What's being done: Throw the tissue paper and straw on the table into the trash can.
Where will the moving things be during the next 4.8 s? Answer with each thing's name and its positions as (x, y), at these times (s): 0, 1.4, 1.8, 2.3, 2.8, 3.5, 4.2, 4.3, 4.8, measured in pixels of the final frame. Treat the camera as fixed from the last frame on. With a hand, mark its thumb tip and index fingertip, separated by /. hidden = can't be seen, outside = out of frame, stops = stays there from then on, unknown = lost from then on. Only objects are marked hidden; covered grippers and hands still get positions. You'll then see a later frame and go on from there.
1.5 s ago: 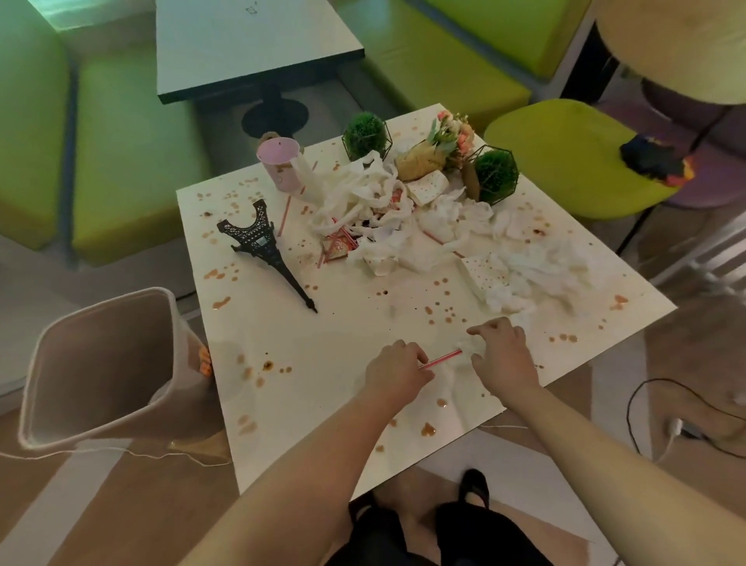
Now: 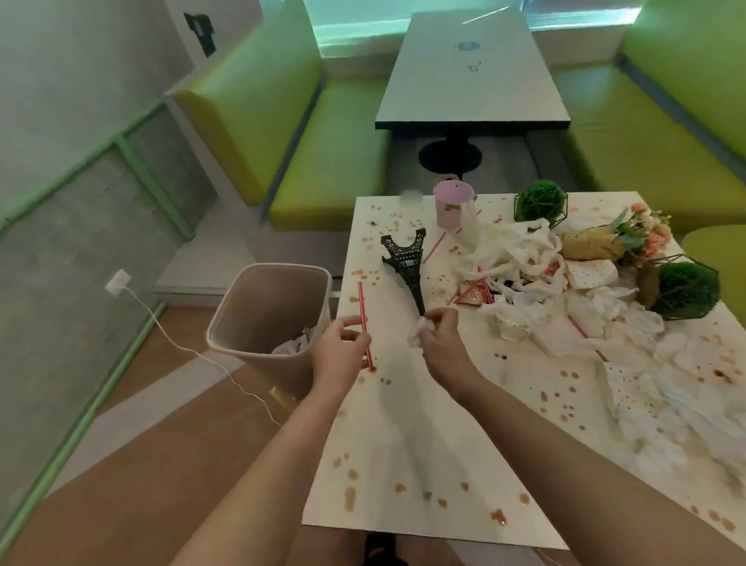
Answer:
small white tissue wad: hidden hidden (629, 450) (651, 439) (615, 412) (503, 373) (393, 335) (348, 325) (256, 292)
crumpled white tissue: hidden hidden hidden hidden (661, 437) (624, 453) (447, 349) (405, 331) (289, 287)
left hand: (365, 333)/(363, 318) (479, 350)/(475, 353) (584, 428)/(578, 430) (618, 424)/(601, 426) (634, 417)/(626, 423) (582, 401)/(578, 413) (387, 324)/(401, 319) (341, 316)/(358, 309) (263, 283)/(251, 284)
right hand: (426, 326)/(426, 316) (511, 375)/(499, 366) (644, 466)/(630, 435) (651, 450)/(656, 457) (657, 447)/(649, 441) (644, 456)/(633, 444) (440, 347)/(435, 340) (395, 344)/(394, 328) (290, 293)/(289, 275)

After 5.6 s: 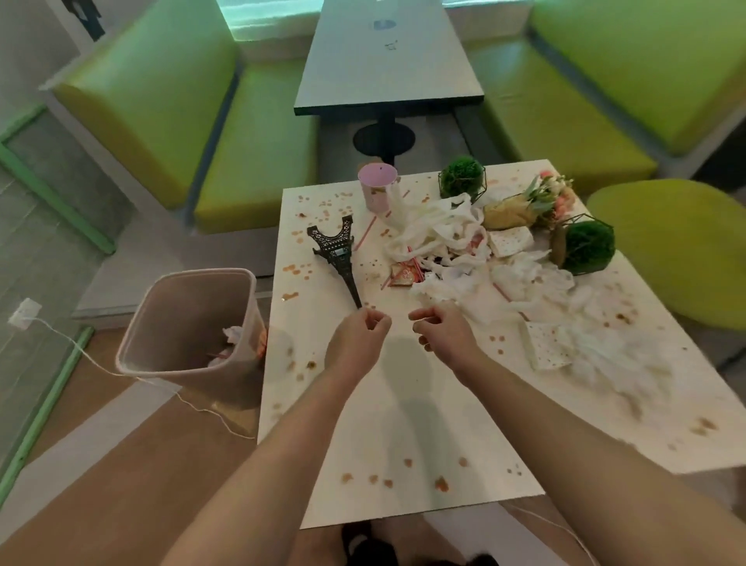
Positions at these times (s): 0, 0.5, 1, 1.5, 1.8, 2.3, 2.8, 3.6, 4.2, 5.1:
flattened polka-dot paper cup: (548, 345) (548, 345) (548, 345) (550, 337) (545, 319) (541, 304) (458, 318) (189, 313) (201, 334) (214, 359)
crumpled white tissue piece: hidden hidden (601, 354) (588, 351) (610, 304) (611, 297) (514, 337) (232, 307) hidden hidden
long white tissue strip: hidden hidden hidden hidden hidden hidden hidden hidden (421, 298) (457, 278)
left hand: (386, 315)/(385, 319) (523, 365)/(516, 367) (553, 358)/(533, 354) (539, 341)/(525, 342) (538, 313)/(530, 314) (532, 302)/(522, 293) (454, 323)/(445, 304) (174, 317)/(163, 295) (213, 297)/(214, 295) (439, 299)/(420, 304)
right hand: (419, 329)/(410, 321) (580, 381)/(567, 371) (620, 362)/(605, 355) (595, 349)/(594, 347) (616, 316)/(622, 323) (614, 296)/(598, 306) (521, 316)/(520, 319) (242, 296)/(239, 284) (254, 296)/(250, 290) (463, 299)/(470, 294)

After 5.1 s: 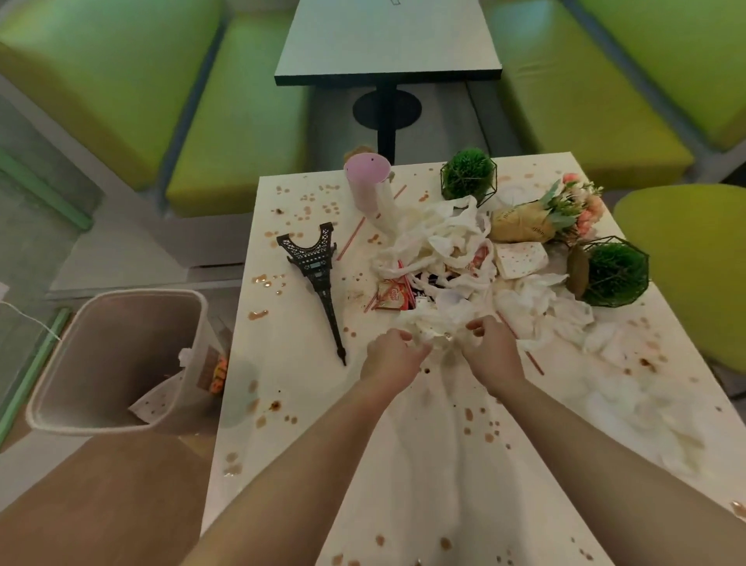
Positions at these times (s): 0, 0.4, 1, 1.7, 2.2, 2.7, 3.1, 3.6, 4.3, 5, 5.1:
crushed polka-dot paper cup: (427, 330) (441, 326) (402, 303) (239, 327) (109, 355) hidden hidden hidden hidden hidden hidden
long white tissue strip: (455, 317) (481, 313) (488, 302) (320, 348) (217, 405) (115, 382) (30, 395) hidden hidden hidden hidden
red striped straw: (407, 286) (407, 286) (407, 286) (407, 286) (407, 286) (407, 286) (407, 286) (407, 286) (410, 292) (413, 297) (413, 300)
white plastic fork: hidden hidden (442, 326) (442, 326) (442, 326) (442, 326) (442, 326) (442, 326) (439, 318) (437, 311) (437, 311)
left hand: (432, 337)/(410, 335) (459, 327)/(421, 329) (417, 315)/(381, 308) (264, 314)/(224, 307) (125, 356)/(82, 347) (200, 372)/(203, 367) (115, 356)/(112, 333) (93, 358)/(105, 347) (349, 306)/(349, 310) (415, 293)/(408, 295) (414, 288)/(405, 292)
right hand: (460, 334)/(469, 327) (475, 330)/(475, 324) (470, 297)/(469, 296) (338, 283)/(334, 265) (256, 333)/(269, 322) (184, 290)/(195, 298) (127, 339)/(129, 336) (141, 363)/(131, 350) (393, 319)/(381, 314) (438, 322)/(447, 311) (443, 327)/(453, 308)

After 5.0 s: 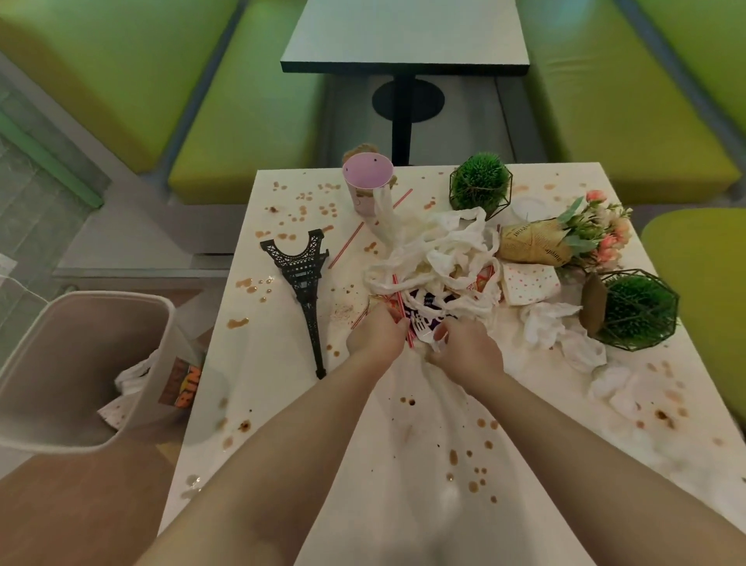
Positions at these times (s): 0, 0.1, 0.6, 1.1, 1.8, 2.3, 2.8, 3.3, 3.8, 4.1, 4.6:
red striped straw: (403, 315) (403, 317) (398, 324) (364, 320) (264, 328) (128, 342) (144, 345) (158, 347) stops
white plastic fork: (427, 335) (426, 334) (433, 332) (398, 337) (297, 376) (114, 362) hidden hidden hidden hidden hidden
crumpled white tissue: hidden hidden hidden (482, 335) (482, 335) (482, 335) (482, 335) (482, 335) (482, 335) (427, 310) (372, 307)
left hand: (404, 313)/(396, 314) (403, 308)/(394, 310) (401, 309)/(394, 320) (360, 341)/(354, 341) (227, 363)/(233, 352) (65, 373)/(63, 348) (106, 358)/(110, 341) (306, 347)/(310, 347) (399, 330)/(393, 315) (425, 311)/(427, 313) (355, 285)/(359, 293)
right hand: (425, 348)/(437, 335) (431, 353)/(444, 333) (441, 341)/(447, 327) (395, 353)/(403, 358) (276, 391)/(289, 394) (96, 359)/(123, 353) (146, 361)/(155, 355) (347, 346)/(347, 351) (436, 332)/(435, 338) (430, 336)/(421, 297) (428, 316)/(423, 327)

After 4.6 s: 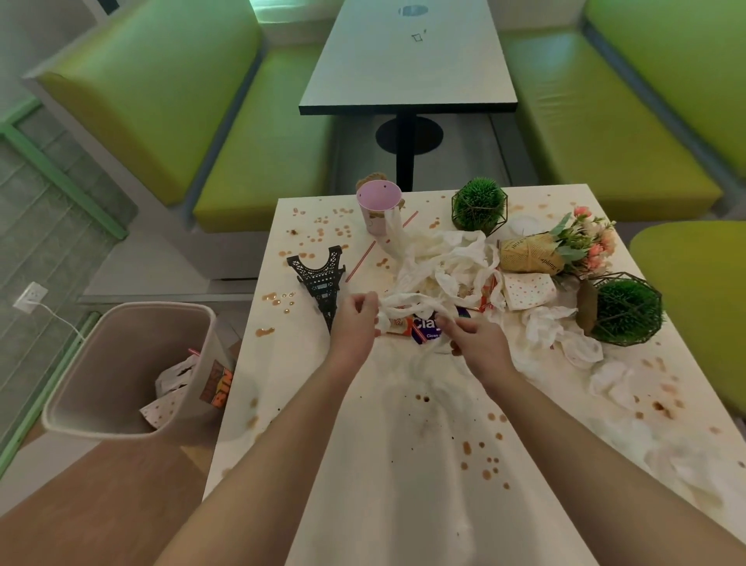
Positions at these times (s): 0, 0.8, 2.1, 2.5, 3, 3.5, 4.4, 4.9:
crumpled white tissue: (385, 317) (407, 321) (429, 364) (419, 374) (421, 375) (423, 363) (382, 342) (195, 329)
round white plastic lid: hidden hidden (473, 359) (473, 359) (475, 370) (468, 379) (422, 348) (189, 338)
left hand: (374, 290)/(376, 297) (399, 302)/(414, 307) (440, 351)/(426, 343) (431, 351)/(434, 358) (431, 348)/(430, 350) (428, 364)/(436, 352) (387, 351)/(376, 333) (157, 343)/(145, 333)
right hand: (438, 315)/(434, 325) (431, 338)/(430, 331) (493, 351)/(482, 341) (472, 366)/(478, 350) (475, 364)/(496, 347) (462, 374)/(485, 353) (430, 346)/(433, 338) (209, 342)/(211, 325)

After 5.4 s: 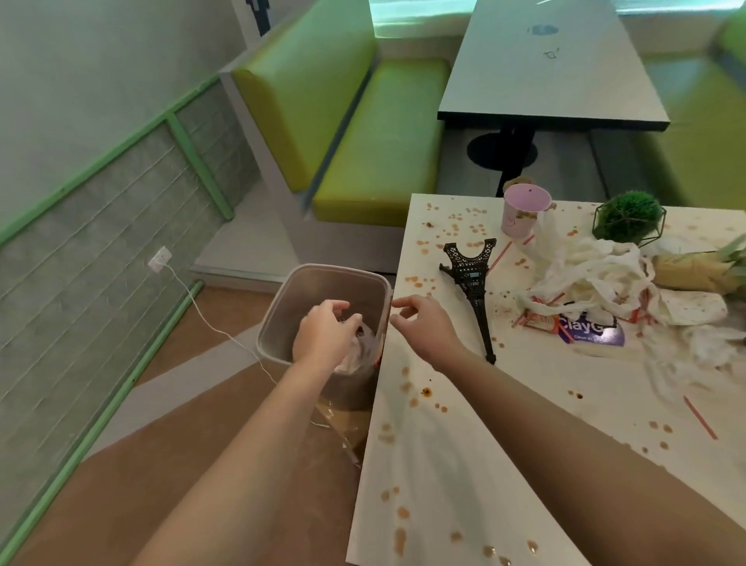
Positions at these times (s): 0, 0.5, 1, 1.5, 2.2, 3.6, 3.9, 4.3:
orange sauce packet: (540, 321) (545, 322) (552, 323) (545, 322) (542, 346) (532, 356) stops
short red straw: (565, 334) (566, 334) (566, 333) (561, 333) (569, 341) (348, 348) (356, 342) (365, 335)
left hand: (357, 310)/(346, 302) (497, 304)/(490, 308) (553, 319)/(542, 318) (538, 315)/(531, 310) (527, 339)/(521, 332) (337, 325)/(332, 329) (402, 304)/(397, 309) (500, 327)/(496, 331)
right hand: (394, 309)/(393, 300) (524, 318)/(519, 314) (576, 334)/(581, 336) (572, 338)/(574, 349) (575, 353)/(580, 355) (354, 325)/(359, 322) (426, 312)/(427, 317) (525, 343)/(526, 344)

